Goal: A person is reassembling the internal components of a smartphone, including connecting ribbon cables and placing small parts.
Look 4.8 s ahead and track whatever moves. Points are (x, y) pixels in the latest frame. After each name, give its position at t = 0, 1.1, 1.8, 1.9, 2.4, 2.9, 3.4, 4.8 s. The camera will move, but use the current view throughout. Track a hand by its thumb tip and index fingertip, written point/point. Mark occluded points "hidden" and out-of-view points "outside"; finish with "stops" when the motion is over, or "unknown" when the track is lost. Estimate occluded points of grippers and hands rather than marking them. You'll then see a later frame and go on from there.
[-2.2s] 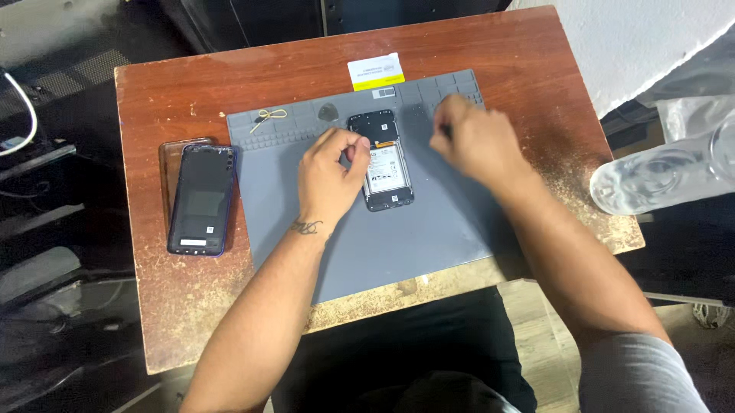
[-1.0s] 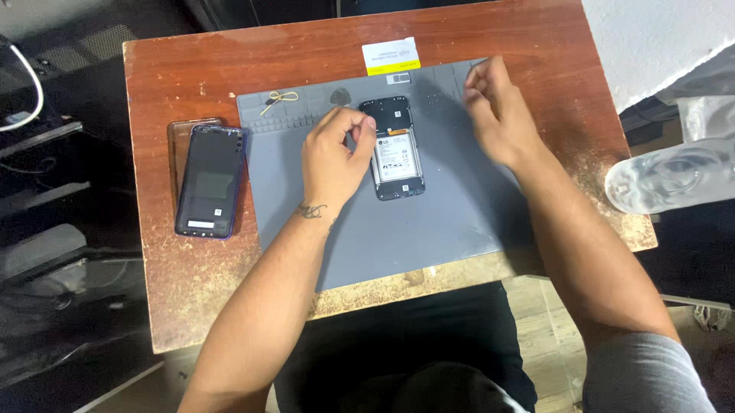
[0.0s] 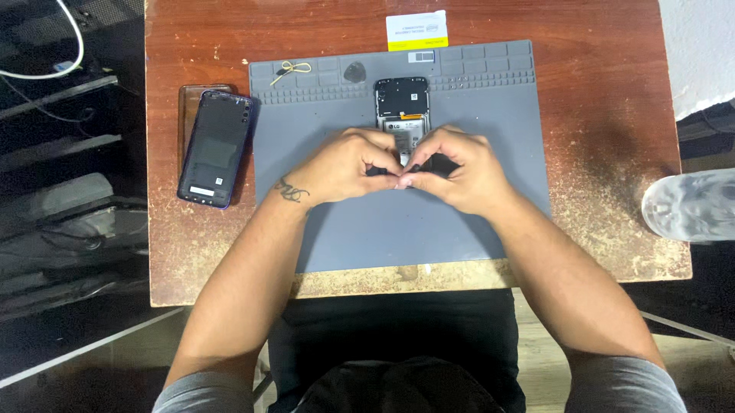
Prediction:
right hand: (400, 179)/(415, 167) (396, 183)/(414, 172) (391, 187)/(411, 177) (390, 188)/(410, 178) (400, 192)/(407, 182) (399, 192)/(408, 176) (405, 193)/(411, 166) (409, 175)/(403, 176)

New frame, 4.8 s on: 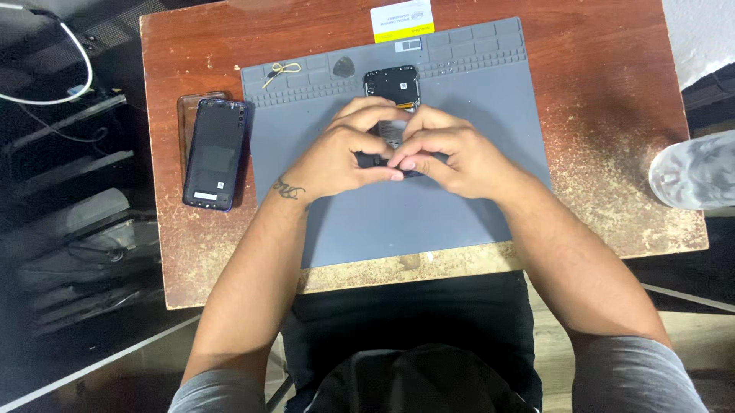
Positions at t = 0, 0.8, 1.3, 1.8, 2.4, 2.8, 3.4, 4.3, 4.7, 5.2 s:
small black precision screwdriver: (403, 164) (403, 163) (403, 163) (412, 140) (474, 74) (470, 83) (455, 97) (434, 114) (447, 109) (462, 103)
left hand: (402, 179)/(395, 165) (405, 177)/(397, 165) (402, 175)/(396, 168) (403, 178)/(396, 157) (394, 171)/(386, 184) (392, 178)/(391, 165) (400, 181)/(384, 166) (404, 169)/(394, 163) (399, 125)/(404, 132) (373, 102)/(375, 101)
right hand: (398, 162)/(392, 163) (393, 170)/(400, 149) (396, 174)/(393, 166) (416, 135)/(409, 131) (493, 60)/(484, 53) (486, 67)/(476, 61) (465, 78)/(455, 76) (448, 100)/(438, 105) (414, 127)/(417, 124) (442, 94)/(446, 93)

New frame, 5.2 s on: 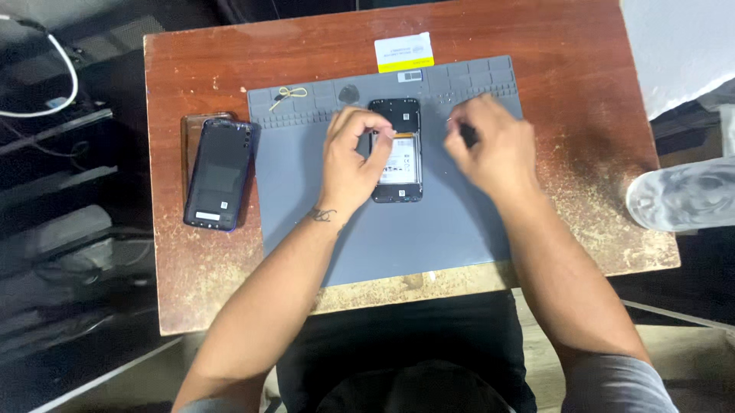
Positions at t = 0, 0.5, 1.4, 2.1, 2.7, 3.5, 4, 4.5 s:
small black precision screwdriver: (467, 133) (462, 143) (451, 160) (432, 191) (384, 172) hidden hidden hidden
left hand: (387, 130)/(390, 130) (355, 120)/(357, 123) (357, 155)/(390, 135) (374, 185)/(383, 161) (384, 182)/(387, 174) stops
right hand: (449, 124)/(452, 123) (478, 90)/(476, 98) (433, 171)/(435, 156) (415, 198)/(413, 176) (380, 181)/(387, 166) (375, 180)/(383, 169) stops

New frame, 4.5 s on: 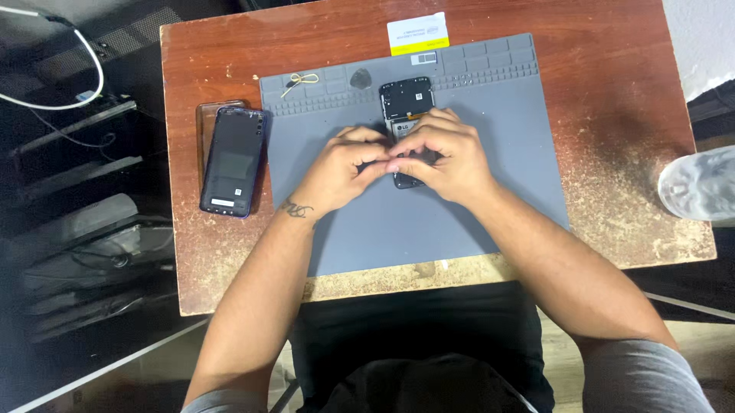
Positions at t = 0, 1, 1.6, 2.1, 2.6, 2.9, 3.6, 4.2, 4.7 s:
left hand: (397, 167)/(399, 162) (401, 175)/(401, 128) (403, 175)/(401, 120) stops
right hand: (384, 163)/(391, 155) (386, 180)/(388, 166) (389, 175)/(391, 159) (388, 176)/(387, 163) (392, 171)/(385, 170) (396, 161)/(389, 156) (390, 172)/(382, 163) (390, 165)/(394, 155) (391, 167)/(389, 159)

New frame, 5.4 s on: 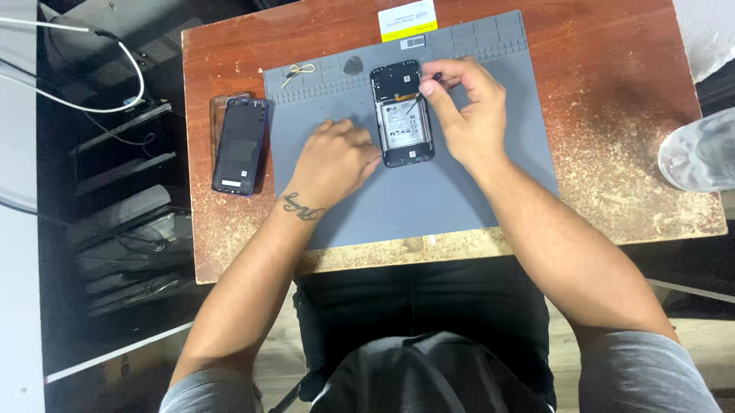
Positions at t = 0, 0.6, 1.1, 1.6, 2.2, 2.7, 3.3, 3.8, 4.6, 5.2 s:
small black precision screwdriver: (425, 92) (430, 98) (437, 80) (459, 73) (481, 66) (456, 69) (422, 74) (391, 138) (384, 145) (382, 148)
left hand: (377, 157)/(363, 165) (363, 151)/(360, 157) (373, 159)/(371, 158) (391, 123)/(390, 122) (351, 95)/(355, 100) (345, 92)/(349, 95) (348, 96)/(352, 97) (381, 146)/(383, 141) (380, 156)/(385, 154) (378, 156)/(380, 157)
right hand: (423, 81)/(425, 70) (439, 80)/(424, 75) (443, 75)/(429, 69) (397, 121)/(396, 121) (465, 61)/(465, 60) (473, 52)/(478, 58) (429, 76)/(418, 67) (380, 152)/(391, 136) (370, 154)/(386, 144) (368, 159)/(382, 148)

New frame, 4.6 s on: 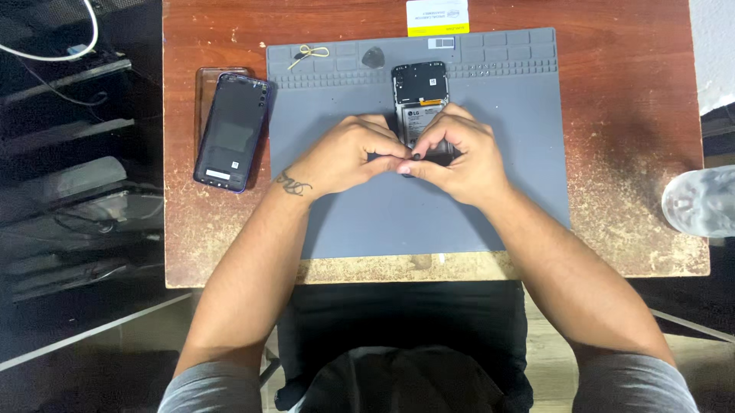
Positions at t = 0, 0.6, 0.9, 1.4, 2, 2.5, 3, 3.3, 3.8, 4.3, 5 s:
left hand: (408, 168)/(415, 167) (405, 167)/(408, 169) (407, 176)/(418, 138) (404, 175)/(422, 122) (406, 176)/(425, 115) (406, 176)/(423, 104) (409, 180)/(425, 111) stops
right hand: (399, 165)/(418, 157) (397, 170)/(413, 161) (398, 173)/(413, 163) (400, 168)/(406, 163) (404, 182)/(402, 165) (405, 171)/(410, 166) (405, 176)/(406, 169) (409, 166)/(405, 156) (413, 162)/(408, 164) (412, 163)/(407, 154) (416, 157)/(405, 155)

